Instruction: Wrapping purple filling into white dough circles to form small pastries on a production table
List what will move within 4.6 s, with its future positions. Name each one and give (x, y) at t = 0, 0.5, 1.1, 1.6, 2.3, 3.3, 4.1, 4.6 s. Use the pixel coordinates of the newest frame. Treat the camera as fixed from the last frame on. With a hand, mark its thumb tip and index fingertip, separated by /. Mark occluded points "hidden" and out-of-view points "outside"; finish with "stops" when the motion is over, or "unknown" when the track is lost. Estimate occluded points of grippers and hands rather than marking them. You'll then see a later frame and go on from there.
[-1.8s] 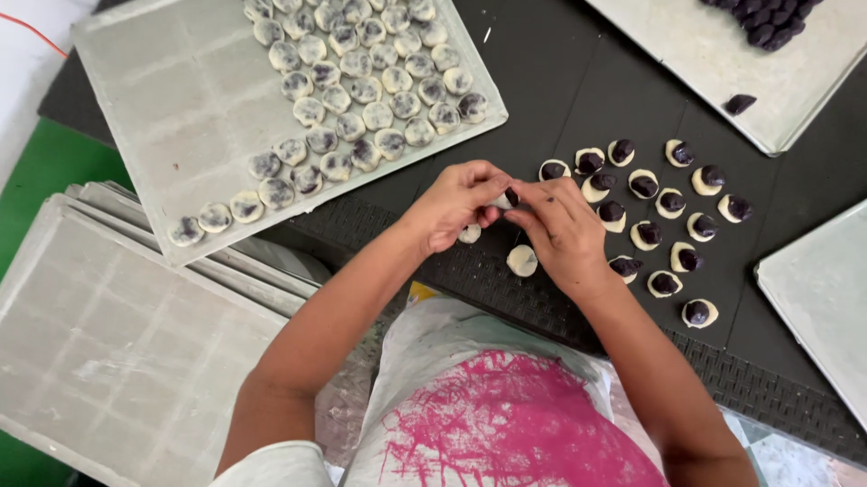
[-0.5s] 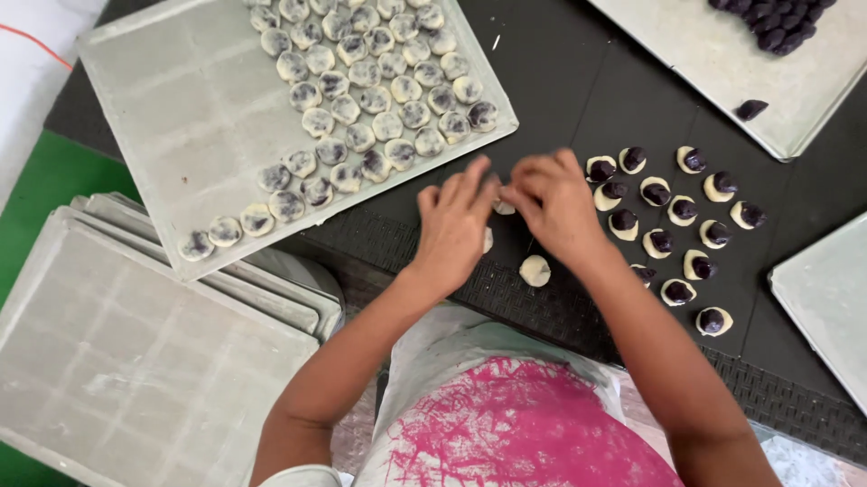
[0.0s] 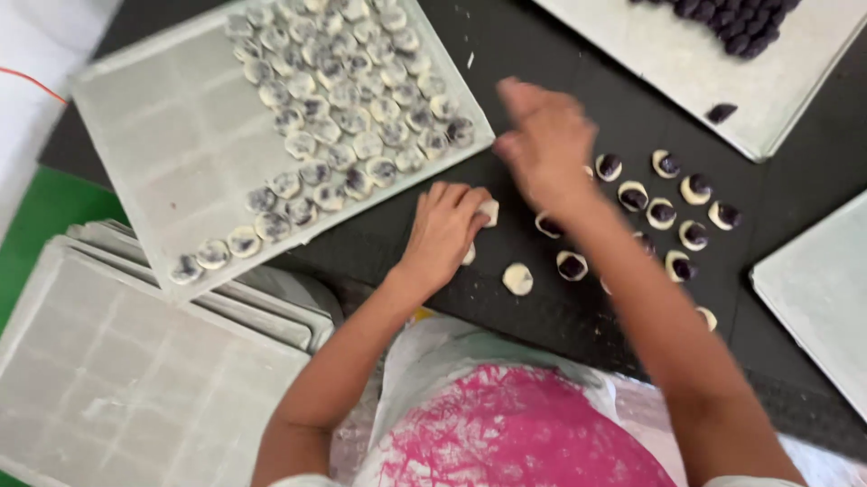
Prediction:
white dough pastry with purple filling: hidden hidden (550, 196) (540, 184) hidden (517, 184) (524, 181) (524, 181)
left hand: (486, 218)/(486, 202) (551, 206)/(551, 192) (549, 203)/(544, 184) (541, 166)/(546, 162) (524, 181)/(537, 140) (482, 164)/(480, 165) (556, 237)/(555, 218) (566, 225)/(556, 222)
right hand: (497, 138)/(507, 86) (551, 186)/(555, 188) (548, 199)/(554, 188) (549, 173)/(549, 168) (523, 176)/(532, 182) (480, 132)/(483, 81) (567, 235)/(562, 222) (546, 253)/(564, 205)

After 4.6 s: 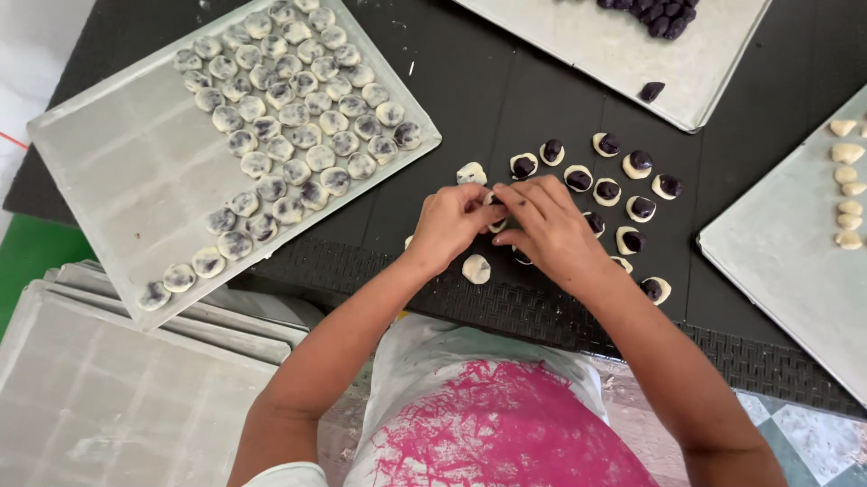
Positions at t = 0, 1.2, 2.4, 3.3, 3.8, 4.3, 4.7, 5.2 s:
white dough pastry with purple filling: (494, 203) hidden (485, 220) stops
left hand: (508, 210)/(500, 209) (481, 221)/(487, 193) (486, 222)/(471, 226) (535, 260)/(528, 248) (545, 255)/(546, 253) (535, 244)/(534, 244) (529, 265)/(544, 227) (526, 263)/(522, 252)
right hand: (488, 237)/(495, 189) (485, 225)/(488, 218) (533, 179)/(539, 130) (527, 272)/(531, 245) (536, 265)/(549, 237) (540, 266)/(544, 251) (526, 267)/(537, 263) (523, 268)/(537, 257)

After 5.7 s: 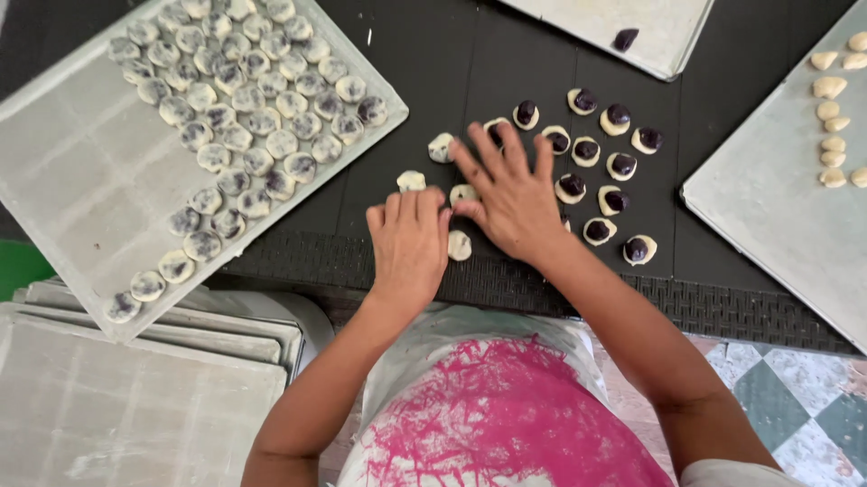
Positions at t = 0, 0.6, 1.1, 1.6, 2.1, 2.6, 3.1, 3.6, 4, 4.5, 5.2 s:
white dough pastry with purple filling: (530, 178) (530, 178) (533, 189) (528, 186) (528, 183) (524, 192) (521, 200) stops
left hand: (451, 211)/(440, 200) (533, 178)/(534, 155) (538, 189)/(536, 168) (529, 189)/(525, 181) (529, 170)/(534, 162) (519, 198)/(536, 150) (524, 197)/(516, 194) (473, 159)/(470, 161) (535, 192)/(527, 196) (514, 162)/(514, 149) (506, 172)/(491, 160)
right hand: (450, 206)/(453, 143) (545, 172)/(540, 160) (536, 195)/(535, 196) (531, 191)/(535, 178) (538, 189)/(538, 170) (521, 207)/(536, 194) (522, 196)/(534, 192) (484, 144)/(485, 94) (549, 128)/(565, 76) (520, 143)/(522, 139) (500, 173)/(498, 156)

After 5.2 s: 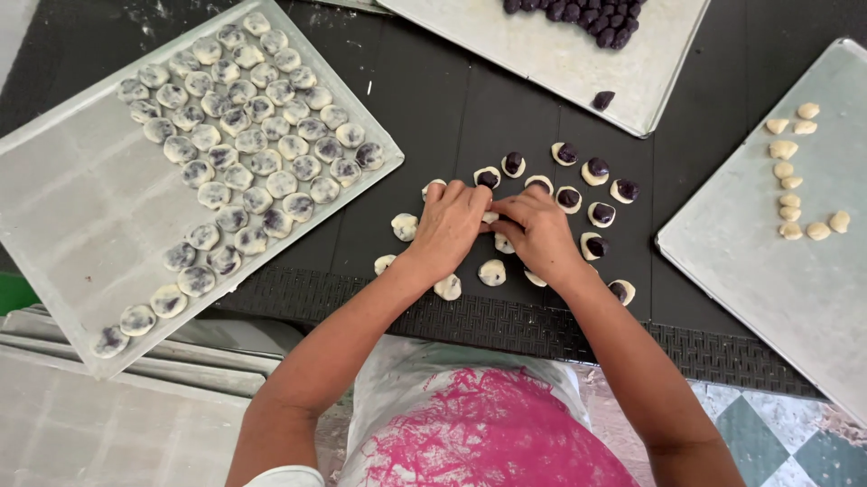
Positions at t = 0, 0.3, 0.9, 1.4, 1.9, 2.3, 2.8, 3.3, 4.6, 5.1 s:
white dough pastry with purple filling: (490, 216) (464, 180) (445, 149) stops
white dough pastry with purple filling: (488, 177) hidden hidden hidden hidden hidden hidden (489, 176) (491, 186) (491, 199)
left hand: (496, 222)/(482, 211) (475, 185)/(467, 181) (446, 138)/(449, 138) (429, 149)/(434, 105) (432, 150)/(430, 149) (436, 147)/(428, 151) (399, 136)/(388, 131) (491, 191)/(486, 175) (488, 172)/(492, 168) (493, 196)/(500, 161)
right hand: (490, 222)/(489, 206) (463, 203)/(469, 169) (443, 145)/(444, 133) (447, 151)/(447, 147) (443, 153)/(445, 153) (447, 159)/(451, 156) (394, 112)/(389, 72) (493, 179)/(492, 171) (499, 198)/(502, 169) (488, 208)/(498, 197)

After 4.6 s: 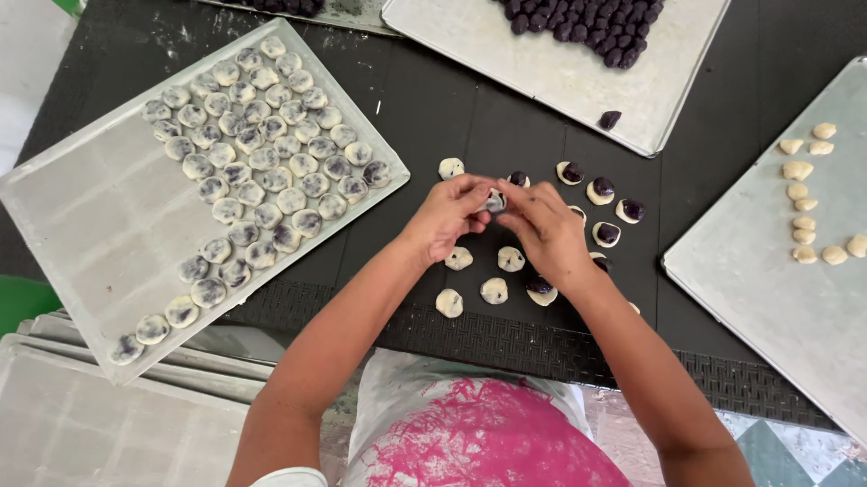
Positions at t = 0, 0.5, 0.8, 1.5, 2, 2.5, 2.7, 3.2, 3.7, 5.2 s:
white dough pastry with purple filling: (493, 202) (493, 213) (494, 220) (484, 219) (496, 214) stops
left hand: (490, 188)/(496, 184) (494, 212)/(502, 178) (486, 229)/(477, 205) (443, 194)/(441, 150) (500, 168)/(504, 143) (520, 187)/(522, 148) (520, 190)/(511, 175) (508, 183)/(512, 181) (507, 167)/(508, 162) (449, 162)/(454, 129)
right hand: (498, 215)/(501, 188) (489, 224)/(499, 213) (503, 231)/(509, 212) (456, 185)/(461, 135) (540, 145)/(537, 132) (527, 172)/(524, 179) (523, 196)/(522, 170) (504, 201)/(512, 161) (513, 184)/(517, 156) (455, 147)/(458, 103)

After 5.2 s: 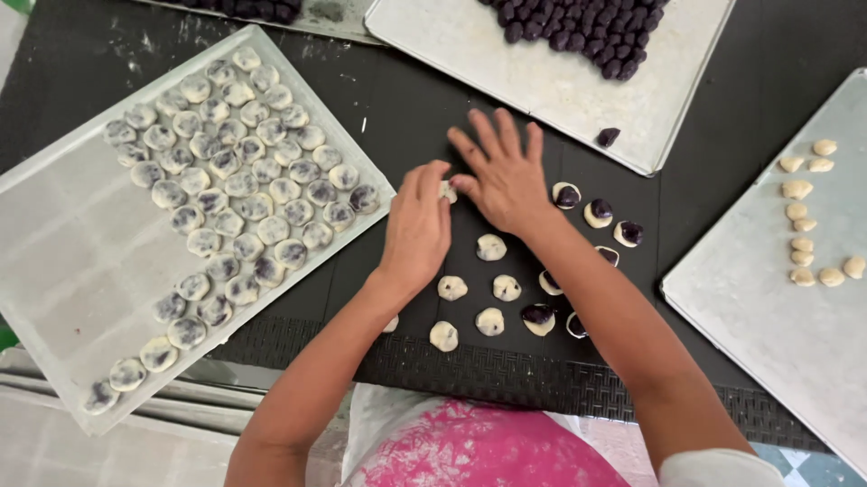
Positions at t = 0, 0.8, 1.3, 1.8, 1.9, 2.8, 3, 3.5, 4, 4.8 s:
left hand: (445, 200)/(450, 165) (551, 237)/(550, 211) (543, 238)/(536, 234) (560, 227)/(559, 223) (551, 225)/(553, 219) (528, 243)/(529, 218) (539, 242)/(531, 239) (539, 242)/(528, 239) (513, 259)/(512, 256) (557, 300)/(555, 282)
right hand: (450, 180)/(453, 131) (548, 231)/(550, 234) (544, 242)/(551, 236) (553, 245)/(563, 240) (562, 247)/(563, 238) (549, 254)/(559, 234) (537, 249)/(553, 243) (538, 239)/(545, 237) (500, 189)/(513, 152) (561, 293)/(563, 295)

